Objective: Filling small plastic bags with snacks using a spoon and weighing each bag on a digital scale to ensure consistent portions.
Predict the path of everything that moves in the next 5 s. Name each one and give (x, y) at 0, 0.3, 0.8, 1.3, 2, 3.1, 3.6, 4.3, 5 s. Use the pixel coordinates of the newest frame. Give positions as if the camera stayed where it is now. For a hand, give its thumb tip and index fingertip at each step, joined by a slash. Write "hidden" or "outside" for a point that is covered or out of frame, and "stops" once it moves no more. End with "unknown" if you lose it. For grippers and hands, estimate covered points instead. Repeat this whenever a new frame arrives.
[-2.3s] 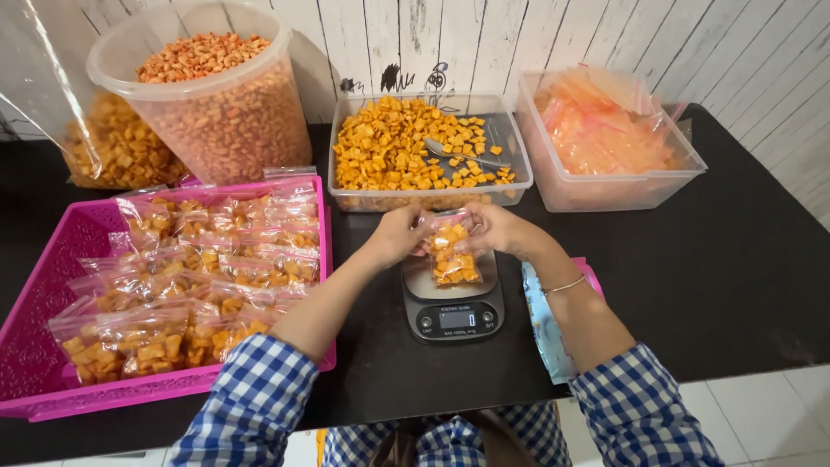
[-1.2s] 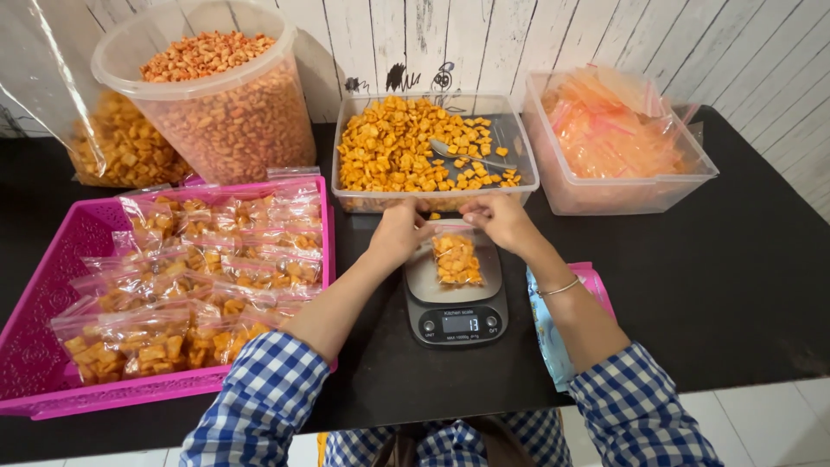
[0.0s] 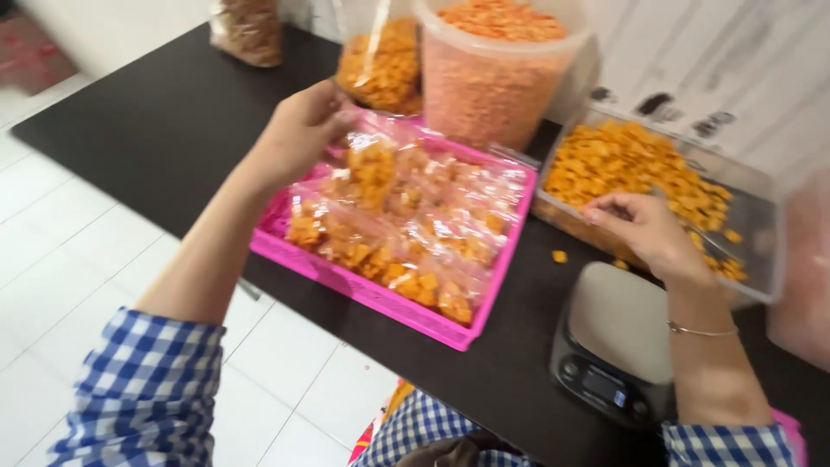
small zip bag of orange square crackers: (370, 166) (295, 211) (313, 227) (289, 200) stops
small clear zip bag: hidden hidden hidden hidden hidden outside outside (707, 182) (676, 183)
left hand: (358, 113)/(348, 118) (264, 161)/(264, 167) (311, 191)/(297, 193) (541, 141)/(533, 138) (689, 243)/(656, 248) (679, 246)/(655, 254) (699, 224)/(680, 234) (682, 172)/(682, 178) (677, 180)/(673, 180)
right hand: (589, 215)/(585, 214) (549, 207)/(546, 206) (524, 216)/(516, 213) (741, 228)/(735, 222) outside outside outside (741, 170)/(744, 170) (670, 186)/(684, 158)

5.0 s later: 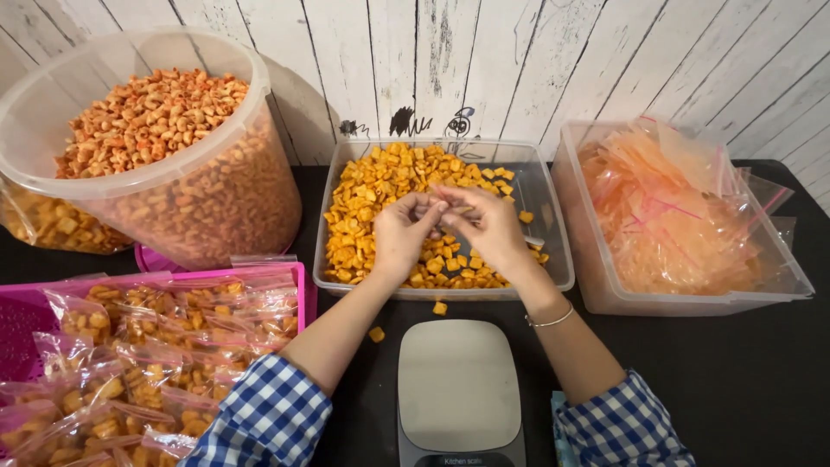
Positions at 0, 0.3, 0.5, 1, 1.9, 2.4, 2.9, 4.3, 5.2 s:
small clear zip bag: (445, 211) (445, 215) (457, 210) (462, 210) (460, 227) (442, 208) (425, 194) (408, 181) (420, 191)
metal spoon: (532, 241) (532, 241) (532, 241) (532, 241) (532, 241) (488, 226) (490, 203) (440, 186) (502, 206)
left hand: (444, 206)/(443, 206) (449, 210)/(444, 214) (459, 213)/(450, 214) (460, 219)/(435, 187) (477, 260)/(463, 201) (455, 221)/(438, 192) (440, 202)/(421, 174) (416, 182)/(398, 158) (434, 198)/(415, 169)
right hand: (440, 218)/(436, 186) (440, 226)/(438, 193) (477, 201)/(469, 182) (477, 207)/(471, 190) (455, 229)/(461, 218) (516, 242)/(517, 237) (525, 176)/(517, 180) (438, 192)/(420, 190) (522, 181)/(513, 185)

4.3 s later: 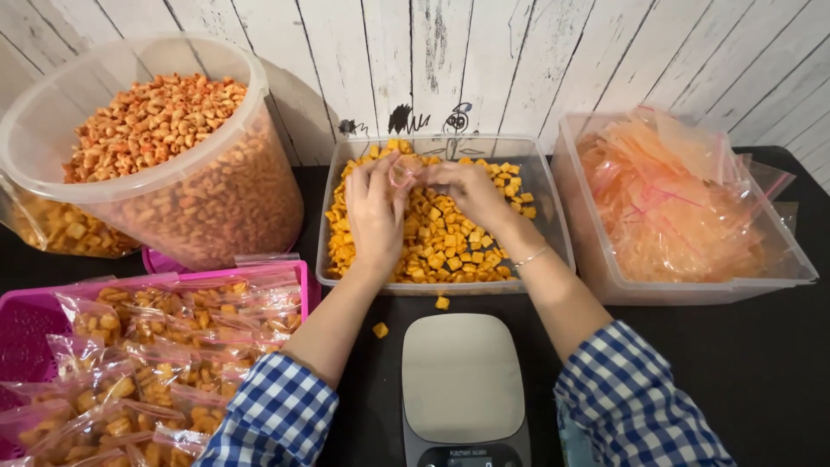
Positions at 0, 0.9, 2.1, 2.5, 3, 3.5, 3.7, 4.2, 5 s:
small clear zip bag: (406, 178) (419, 187) (432, 200) (418, 185) (421, 185) (438, 200) (435, 202) (429, 188) (435, 195)
metal spoon: (434, 180) (499, 199) (472, 177) (513, 199) (514, 194) (490, 178) (457, 192) (497, 202) (523, 165)
left hand: (414, 178)/(396, 155) (432, 194)/(412, 166) (448, 208)/(430, 182) (433, 191)/(415, 169) (436, 195)/(417, 167) (454, 212)/(434, 175) (449, 210)/(432, 179) (439, 195)/(423, 169) (450, 206)/(429, 165)
right hand: (436, 188)/(418, 186) (520, 175)/(511, 179) (506, 166)/(494, 162) (546, 163)/(535, 169) (549, 172)/(543, 169) (531, 159)/(520, 156) (474, 182)/(471, 179) (533, 171)/(527, 172) (578, 151)/(578, 143)

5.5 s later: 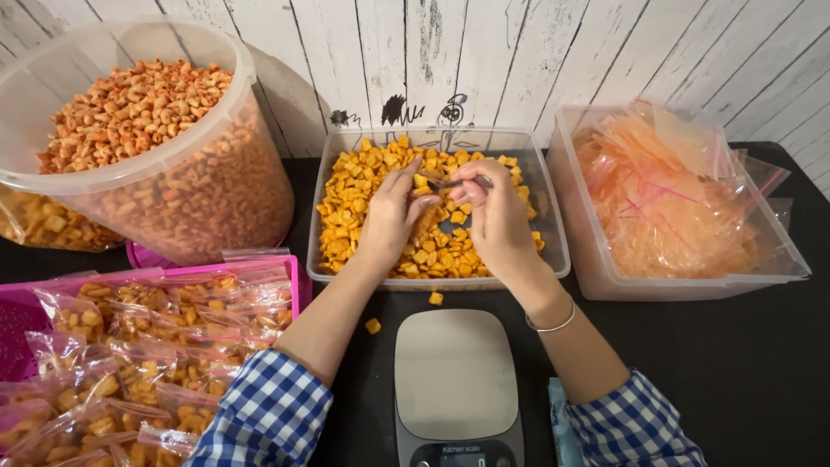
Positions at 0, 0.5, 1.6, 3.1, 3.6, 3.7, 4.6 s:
small clear zip bag: (425, 202) (419, 191) (424, 200) (449, 256) (448, 319) (455, 330) (454, 345)
metal spoon: (453, 183) (492, 156) (468, 167) hidden (470, 221) stops
left hand: (439, 199)/(421, 159) (429, 187)/(408, 151) (436, 196)/(408, 155) (447, 231)/(433, 222) (434, 301)/(424, 293) (433, 314)/(424, 306) (403, 299)/(396, 285)
right hand: (472, 180)/(466, 174) (539, 158)/(536, 148) (517, 162)/(520, 153) (444, 268)/(449, 220) (453, 289)/(454, 277) (459, 299)/(459, 289) (479, 298)/(484, 289)

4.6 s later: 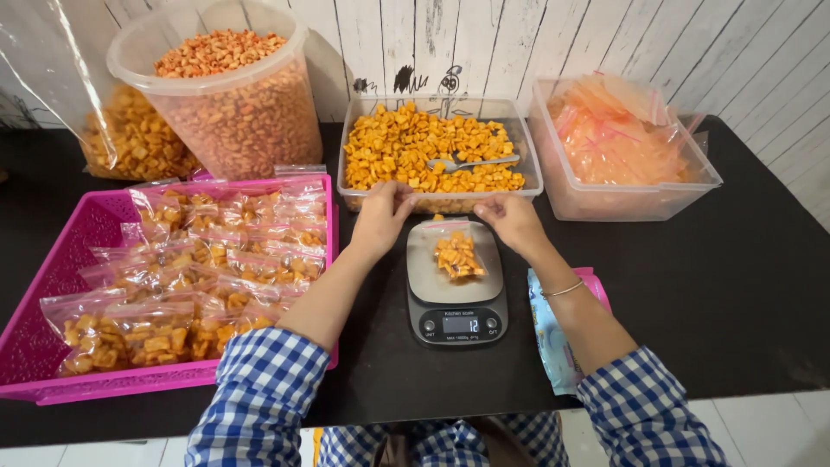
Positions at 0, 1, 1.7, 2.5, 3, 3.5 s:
small clear zip bag: (455, 252) (455, 256) (328, 188) (95, 212) (134, 211) (153, 214)
left hand: (416, 201)/(410, 193) (439, 224)/(435, 221) (292, 154)/(291, 155) (43, 190)/(55, 196) (113, 202)/(109, 193) (126, 212)/(130, 199)
right hand: (475, 209)/(479, 207) (446, 222)/(446, 214) (434, 169)/(432, 166) (415, 175)/(423, 184) (422, 179)/(425, 183) (423, 177)/(426, 185)

